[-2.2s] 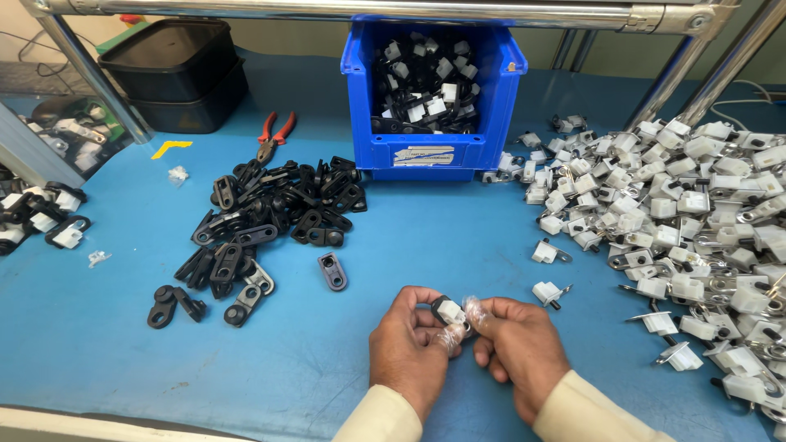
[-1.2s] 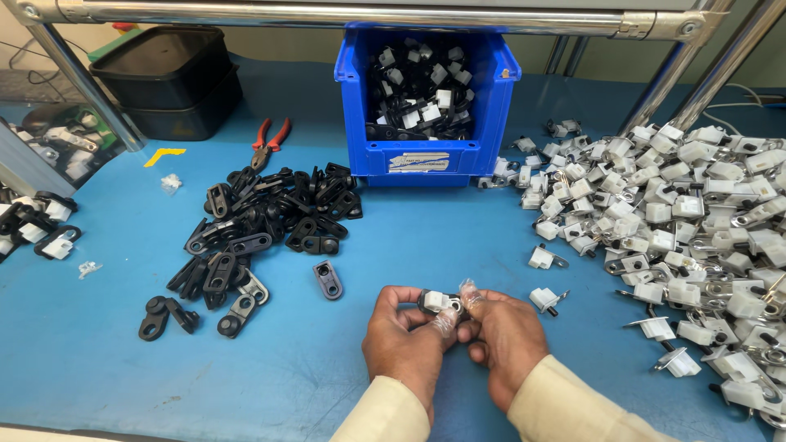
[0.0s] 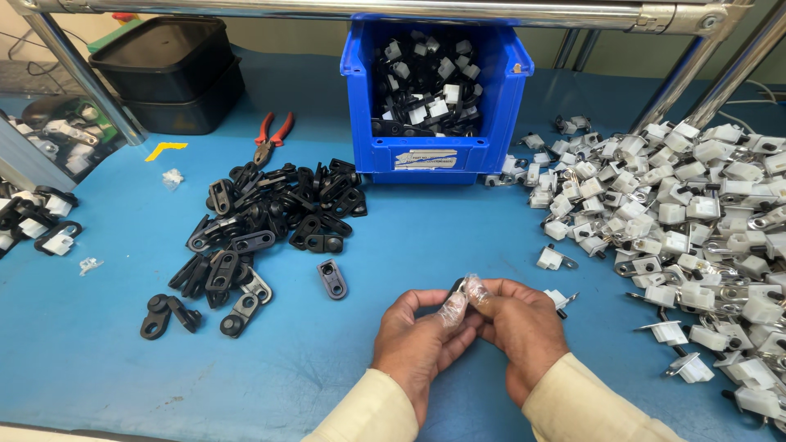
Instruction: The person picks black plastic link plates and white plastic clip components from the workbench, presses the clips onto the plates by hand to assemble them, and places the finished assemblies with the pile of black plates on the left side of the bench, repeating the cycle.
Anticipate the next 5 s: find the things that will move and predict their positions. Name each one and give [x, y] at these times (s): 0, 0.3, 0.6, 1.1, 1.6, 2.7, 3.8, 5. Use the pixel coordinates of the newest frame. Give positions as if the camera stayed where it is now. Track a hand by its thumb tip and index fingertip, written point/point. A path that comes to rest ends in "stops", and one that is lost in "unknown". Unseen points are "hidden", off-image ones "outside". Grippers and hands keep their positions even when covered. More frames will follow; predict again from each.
black plate with white clip assembly: [461, 295] [458, 293] [457, 294] [450, 294] [471, 311] [465, 311] hidden hidden
black link plate: [333, 279] [333, 279] [333, 279] [333, 279] [333, 279] [333, 279] [336, 274] [409, 317]
white clip with metal tab: [556, 300] [556, 300] [556, 300] [556, 300] [556, 300] [556, 300] [558, 312] [517, 311]
left hand: [458, 294]/[452, 300] [453, 293]/[453, 302] [451, 293]/[449, 304] [442, 290]/[442, 302] [467, 308]/[458, 316] [463, 328]/[455, 310] [355, 284]/[339, 250] [408, 312]/[399, 308]
right hand: [476, 289]/[467, 290] [477, 282]/[466, 297] [474, 289]/[463, 292] [468, 303]/[456, 300] [481, 300]/[468, 298] [491, 301]/[477, 301] [562, 283]/[558, 267] [523, 326]/[528, 294]

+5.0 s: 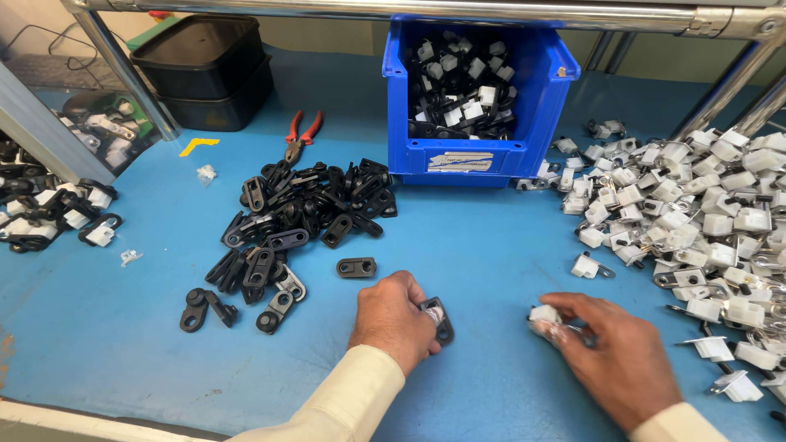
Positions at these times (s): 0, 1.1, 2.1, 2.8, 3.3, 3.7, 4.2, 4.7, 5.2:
black link plate: [438, 320] [465, 326] [468, 323] [465, 309] [469, 297] [452, 298] [461, 324] stops
white clip with metal tab: [544, 318] [472, 312] [470, 301] [467, 294] [478, 288] [456, 291] [453, 313] stops
left hand: [432, 314]/[424, 310] [445, 316]/[442, 315] [476, 318]/[449, 337] [446, 296]/[452, 307] [461, 307]/[459, 268] [457, 310]/[448, 274] [456, 331]/[453, 297] stops
right hand: [549, 333]/[554, 301] [472, 324]/[472, 298] [472, 302]/[464, 291] [470, 304]/[460, 274] [478, 288]/[477, 277] [471, 278]/[467, 290] [464, 309]/[468, 316] [469, 305]/[473, 323] [481, 316]/[470, 311]

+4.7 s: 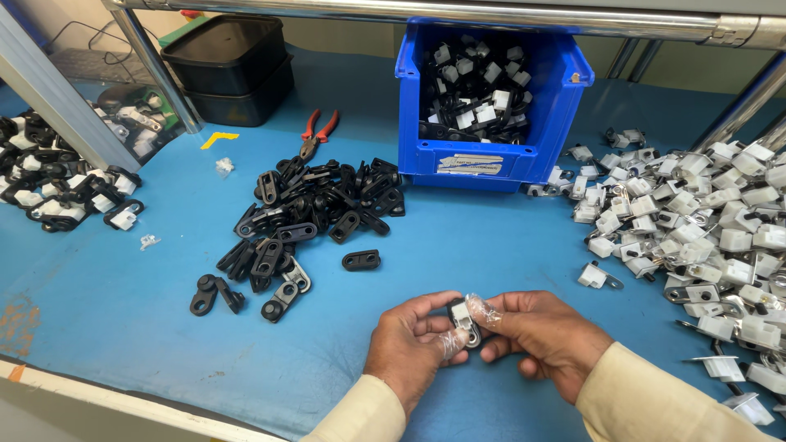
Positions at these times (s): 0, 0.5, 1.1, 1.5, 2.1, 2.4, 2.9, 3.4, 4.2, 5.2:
black link plate: [462, 323] [463, 322] [461, 313] [458, 314] [460, 321] [472, 312] [470, 304] [465, 307] [475, 323] [481, 324]
white clip with metal tab: [462, 314] [458, 315] [462, 307] [459, 311] [461, 327] [472, 309] [471, 301] [466, 303] [480, 324] [486, 324]
left hand: [462, 336]/[459, 300] [463, 336]/[457, 303] [468, 325]/[463, 293] [468, 321]/[455, 298] [468, 334]/[462, 312] [465, 313]/[463, 318] [467, 308]/[464, 316] [463, 307]/[459, 318] [494, 324]/[474, 335] [501, 346]/[474, 304]
right hand: [474, 309]/[478, 328] [485, 321]/[475, 316] [482, 314]/[479, 320] [482, 314]/[476, 320] [481, 311]/[477, 316] [498, 294]/[488, 312] [493, 307]/[480, 313] [489, 328]/[474, 323] [484, 299]/[485, 316] [509, 314]/[494, 306]

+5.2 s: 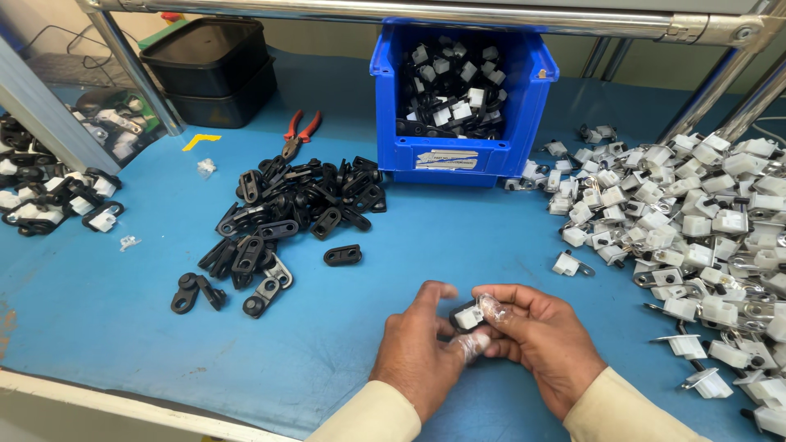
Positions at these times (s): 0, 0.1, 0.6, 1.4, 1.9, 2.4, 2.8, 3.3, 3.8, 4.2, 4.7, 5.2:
black link plate: [343, 255] [343, 255] [343, 255] [391, 300] [408, 306] [441, 317] [453, 325] [443, 314] [456, 323] [451, 319] [447, 317] [451, 295]
white clip with metal tab: [566, 264] [566, 264] [566, 264] [529, 314] [527, 280] [498, 280] [464, 303] [455, 314] [455, 303] [453, 300] [452, 299] [459, 287]
left hand: [482, 337]/[457, 297] [467, 338]/[460, 319] [362, 278]/[356, 259] [408, 295]/[378, 295] [410, 294]/[399, 301] [430, 303]/[417, 301] [442, 315]/[431, 317] [431, 301]/[433, 315] [453, 303]/[429, 320] [458, 323]/[429, 333] [430, 300]/[435, 316] [453, 301]/[449, 277]
right hand: [490, 306]/[477, 300] [490, 307]/[477, 305] [514, 177]/[514, 160] [531, 324]/[528, 297] [522, 288]/[528, 262] [495, 288]/[500, 268] [465, 315]/[466, 290] [459, 325]/[457, 303] [459, 305]/[453, 289] [456, 300]/[450, 290] [453, 305]/[451, 283] [466, 298]/[458, 268]

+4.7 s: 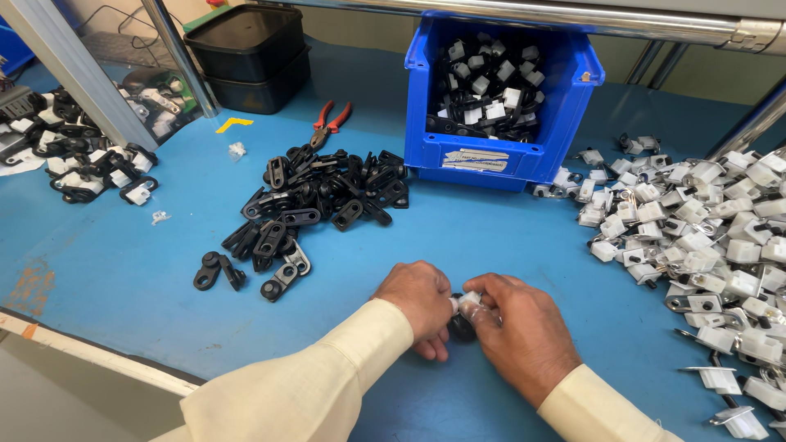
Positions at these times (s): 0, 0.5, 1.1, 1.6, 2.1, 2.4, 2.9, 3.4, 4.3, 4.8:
black link plate: [462, 322] [468, 300] [456, 308] [466, 321] [470, 310] [466, 312] [473, 303] [464, 298] [479, 308] [471, 279]
white clip with metal tab: [468, 303] [476, 291] [464, 306] [465, 316] [469, 307] [465, 307] [471, 298] [460, 294] [479, 308] [473, 275]
left hand: [446, 302]/[449, 318] [469, 305]/[467, 280] [468, 327]/[459, 294] [467, 339]/[468, 301] [472, 328]/[473, 291] [473, 323]/[467, 292] [479, 315]/[475, 280] [476, 305]/[460, 283] [479, 312]/[471, 302] [465, 287]/[472, 291]
right hand: [469, 309]/[468, 287] [483, 304]/[477, 272] [483, 290]/[472, 310] [479, 310]/[480, 317] [485, 309]/[482, 317] [494, 299]/[483, 316] [503, 299]/[494, 318] [496, 290]/[486, 308] [489, 281]/[489, 298] [498, 287]/[485, 294]

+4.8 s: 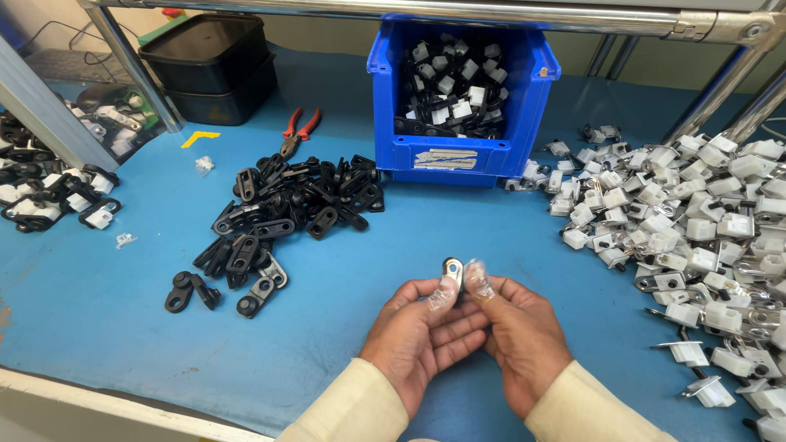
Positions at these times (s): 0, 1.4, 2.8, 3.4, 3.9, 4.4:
black link plate: [452, 276] [441, 292] [460, 327] hidden hidden hidden
white clip with metal tab: [453, 273] [443, 289] [455, 321] hidden hidden hidden
black link plate: hidden hidden hidden hidden [394, 265] [453, 270]
left hand: [446, 285]/[453, 288] [433, 290]/[443, 302] [448, 343]/[445, 324] [307, 220]/[261, 172] [388, 301]/[400, 286] [384, 288]/[386, 246]
right hand: [478, 282]/[467, 290] [468, 278]/[461, 304] [470, 310]/[462, 314] [500, 299]/[492, 295] [520, 329]/[514, 320] [605, 299]/[594, 289]

